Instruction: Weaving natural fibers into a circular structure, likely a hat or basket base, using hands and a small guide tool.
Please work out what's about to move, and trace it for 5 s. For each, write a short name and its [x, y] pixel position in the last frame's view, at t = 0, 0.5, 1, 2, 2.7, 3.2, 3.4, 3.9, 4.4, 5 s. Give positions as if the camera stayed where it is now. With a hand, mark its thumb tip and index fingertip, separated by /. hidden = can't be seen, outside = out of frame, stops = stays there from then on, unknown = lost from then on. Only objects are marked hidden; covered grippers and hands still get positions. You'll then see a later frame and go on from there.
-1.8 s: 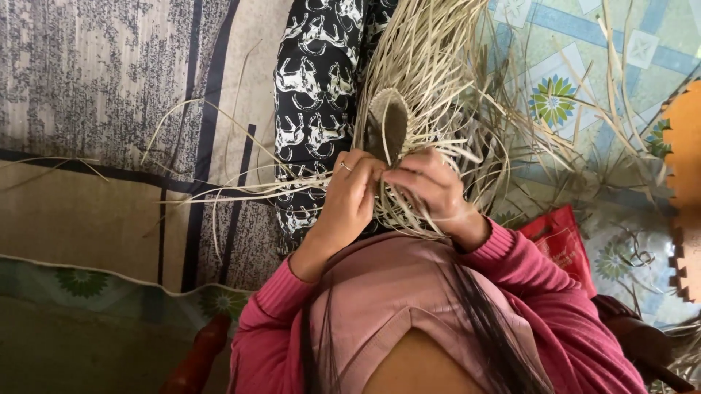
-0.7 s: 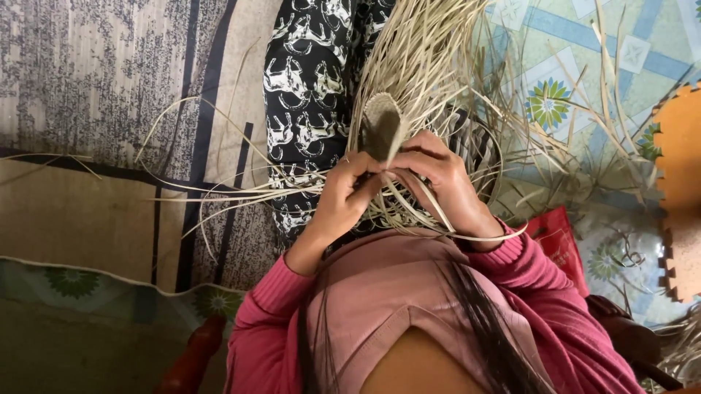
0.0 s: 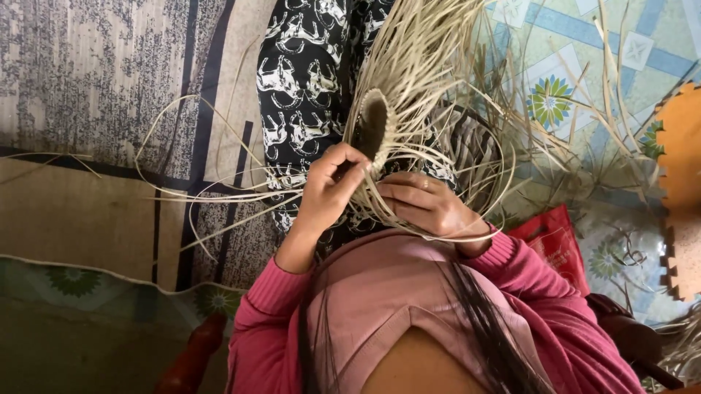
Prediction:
small woven straw basket with loose strands: [375, 131] [378, 127] [378, 127] [384, 130] [386, 137] [395, 133] [390, 134] [392, 129] [383, 136] [383, 137]
left hand: [370, 165]/[374, 169] [376, 163]/[379, 174] [381, 157]/[377, 165] [393, 164]/[384, 172] [350, 170]/[363, 166] [68, 214]/[64, 190] [80, 224]/[70, 227] [373, 159]/[363, 146] [381, 181]/[381, 185] [378, 173]/[381, 176]
right hand: [384, 203]/[383, 204] [400, 147]/[410, 147] outside [419, 162]/[408, 161] [405, 155]/[406, 160] [415, 145]/[418, 150] [407, 150]/[410, 155] [399, 156]/[396, 144] [388, 179]/[387, 150] [395, 183]/[383, 188]

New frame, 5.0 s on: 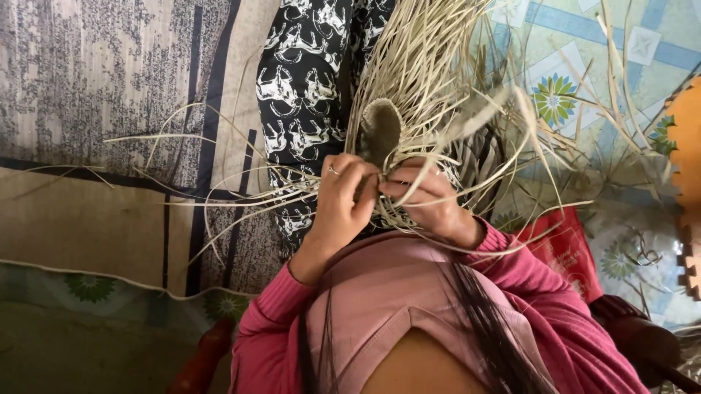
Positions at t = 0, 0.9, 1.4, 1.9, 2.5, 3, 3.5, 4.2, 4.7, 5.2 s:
small woven straw basket with loose strands: [379, 138] [376, 135] [374, 133] [377, 131] [377, 133] [380, 136] [378, 135] [388, 140] [397, 140] [389, 138]
left hand: [374, 174]/[378, 177] [383, 170]/[381, 172] [376, 167]/[380, 175] [379, 156]/[375, 168] [388, 161]/[389, 159] [390, 163]/[384, 156] [392, 162]/[399, 161] [353, 163]/[354, 169] [24, 273]/[11, 262] [382, 164]/[389, 160]
right hand: [391, 184]/[379, 188] [390, 155]/[389, 141] [385, 167]/[390, 166] [425, 233]/[431, 236] [411, 152]/[399, 147] [398, 166]/[402, 165] [429, 243]/[426, 235] [393, 162]/[394, 160] [405, 163]/[410, 160] [388, 167]/[392, 156]

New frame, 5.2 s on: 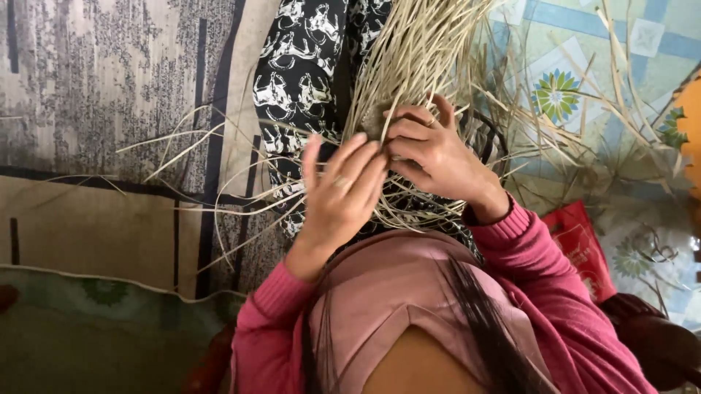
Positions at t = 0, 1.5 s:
left hand: [374, 162]/[380, 158] [372, 165]/[364, 157]

